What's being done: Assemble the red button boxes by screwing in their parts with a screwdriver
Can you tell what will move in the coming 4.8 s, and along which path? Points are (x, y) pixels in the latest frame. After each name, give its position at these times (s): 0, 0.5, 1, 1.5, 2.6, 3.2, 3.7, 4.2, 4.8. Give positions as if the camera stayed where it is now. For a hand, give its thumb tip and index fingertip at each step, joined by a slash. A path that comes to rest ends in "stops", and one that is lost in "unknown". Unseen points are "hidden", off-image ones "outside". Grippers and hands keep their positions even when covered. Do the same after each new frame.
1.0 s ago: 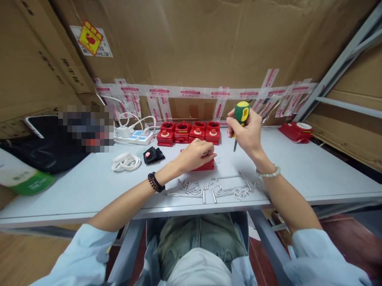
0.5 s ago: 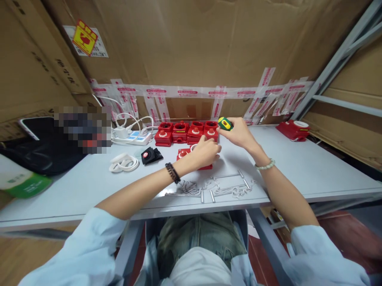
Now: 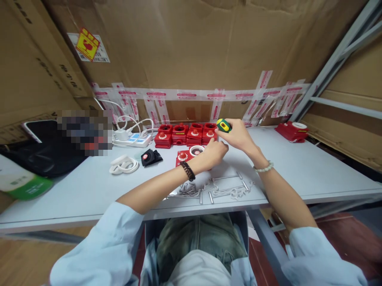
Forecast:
green and yellow screwdriver: (223, 127) (229, 126) (222, 125) (216, 126) (206, 127) (204, 128) (207, 127) (207, 125) (210, 125)
left hand: (218, 152)/(221, 155) (190, 181)/(193, 181) (202, 168)/(202, 148) (200, 169)/(201, 149) (207, 145)/(208, 148) (208, 144)/(207, 147) (209, 143)/(210, 146) (211, 142)/(210, 142) (210, 143)/(207, 144)
right hand: (217, 130)/(223, 132) (217, 116)/(226, 126) (215, 118)/(224, 119) (209, 120)/(217, 121) (196, 121)/(209, 122) (204, 127)/(196, 122) (206, 127)/(199, 119) (203, 125)/(205, 119) (201, 124)/(207, 115)

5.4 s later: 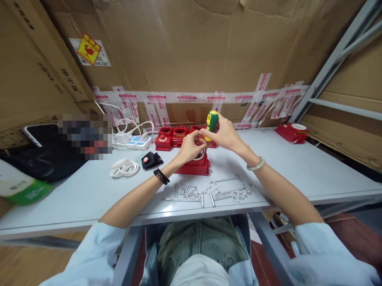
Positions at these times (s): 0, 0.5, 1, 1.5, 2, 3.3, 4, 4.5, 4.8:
green and yellow screwdriver: (211, 126) (214, 127) (215, 127) (212, 126) (214, 124) (223, 117) (201, 134) (201, 138) (201, 138)
red button box cover with white rings: (193, 160) (193, 160) (193, 161) (193, 162) (194, 162) (190, 160) (208, 162) stops
red button box base plate: (192, 172) (192, 172) (192, 171) (192, 172) (192, 172) (190, 172) (210, 172) stops
left hand: (210, 145)/(206, 140) (209, 147)/(210, 147) (213, 145)/(209, 147) (206, 153)/(205, 153) (202, 152)/(203, 151) (179, 172)/(179, 157) (202, 173)/(200, 158) stops
right hand: (202, 130)/(211, 125) (205, 133)/(209, 128) (203, 133)/(209, 133) (203, 133)/(211, 133) (205, 130)/(212, 130) (211, 123)/(218, 121) (192, 138)/(197, 116) (192, 143)/(196, 122) (192, 143)/(197, 122)

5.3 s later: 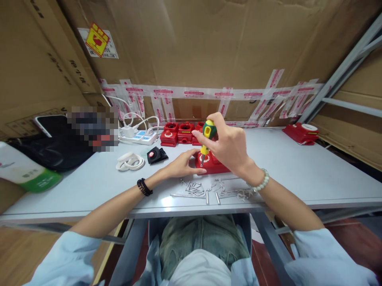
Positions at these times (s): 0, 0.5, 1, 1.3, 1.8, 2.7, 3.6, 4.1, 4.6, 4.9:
left hand: (206, 172)/(205, 155) (207, 171)/(206, 155) (206, 171)/(207, 154) (206, 171)/(205, 156) (206, 171)/(206, 155) (210, 161)/(205, 158) (212, 159)/(204, 161) (208, 159)/(203, 160) stops
right hand: (193, 131)/(204, 124) (191, 128)/(202, 125) (195, 128)/(217, 129) (200, 136)/(196, 137) (201, 138)/(188, 135) (195, 137)/(199, 121) (193, 142)/(197, 127) (193, 143)/(196, 129) (192, 143)/(195, 133) (194, 142)/(197, 133)

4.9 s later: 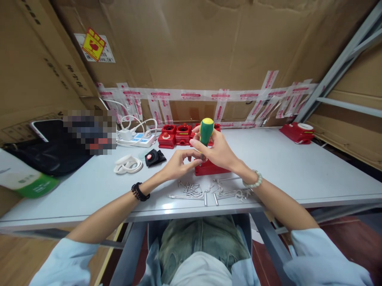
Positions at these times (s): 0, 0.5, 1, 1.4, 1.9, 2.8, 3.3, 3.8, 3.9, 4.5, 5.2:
green and yellow screwdriver: (205, 135) (207, 136) (209, 133) (222, 125) (209, 129) (197, 129) (199, 128) (201, 128) (201, 128) (199, 128) (195, 127)
red button box cover with white rings: (213, 164) (212, 163) (212, 160) (212, 160) (212, 160) (211, 160) (211, 160) (211, 160) (211, 160) (212, 160) (208, 153)
red button box base plate: (213, 172) (213, 172) (213, 171) (213, 171) (213, 171) (213, 171) (213, 171) (213, 171) (213, 171) (213, 171) (207, 163)
left hand: (203, 161)/(202, 162) (201, 166)/(197, 167) (207, 165)/(197, 167) (202, 194)/(201, 191) (196, 164)/(193, 156) (203, 172)/(202, 160) (203, 172)/(200, 160) (203, 172)/(200, 159) (203, 171)/(202, 157) (201, 150)/(200, 153) (201, 150)/(199, 152)
right hand: (191, 143)/(193, 135) (191, 141)/(198, 142) (194, 139)/(201, 137) (206, 125)/(215, 129) (196, 130)/(208, 135) (190, 133)/(197, 134) (193, 131)/(202, 134) (192, 131)/(203, 135) (192, 131)/(204, 135) (190, 124)/(199, 121) (191, 123)/(191, 121)

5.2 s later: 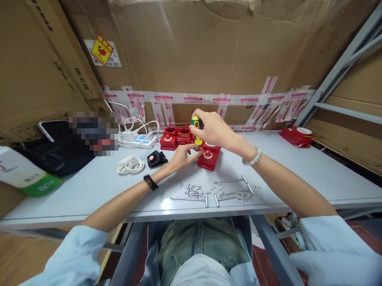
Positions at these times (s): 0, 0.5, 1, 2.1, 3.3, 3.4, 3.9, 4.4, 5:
left hand: (202, 152)/(201, 154) (214, 166)/(204, 147) (208, 170)/(204, 149) (207, 169)/(205, 149) (202, 154)/(198, 155) (202, 153)/(196, 154) (202, 152)/(198, 148) (201, 152)/(201, 148) (202, 151)/(198, 152)
right hand: (194, 126)/(194, 124) (192, 122)/(197, 122) (194, 132)/(194, 128) (195, 133)/(186, 126) (186, 132)/(192, 123) stops

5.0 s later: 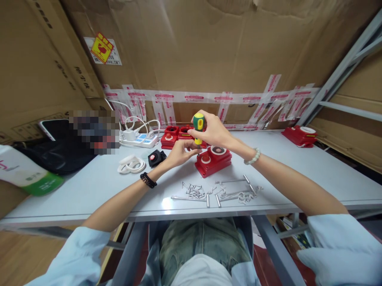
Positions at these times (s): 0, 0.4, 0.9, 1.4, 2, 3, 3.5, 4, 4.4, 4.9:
green and yellow screwdriver: (199, 128) (201, 128) (200, 127) (215, 132) (230, 138) (240, 136) (241, 134) (240, 135) (239, 135) (236, 137)
red button box cover with white rings: (213, 156) (213, 156) (213, 156) (213, 156) (213, 156) (214, 134) (215, 133) (215, 133) (214, 134) (211, 136)
black switch block: hidden hidden hidden hidden hidden (211, 160) (209, 157) (143, 148) (136, 145) (154, 154)
left hand: (203, 151)/(199, 152) (203, 153)/(199, 156) (202, 155)/(198, 157) (202, 179)/(200, 179) (210, 165)/(205, 150) (206, 155)/(200, 134) (215, 158)/(212, 154) (155, 149)/(150, 150) (150, 150)/(145, 145) (161, 156)/(158, 151)
right hand: (189, 131)/(195, 125) (189, 132)/(196, 128) (189, 131)/(202, 130) unknown

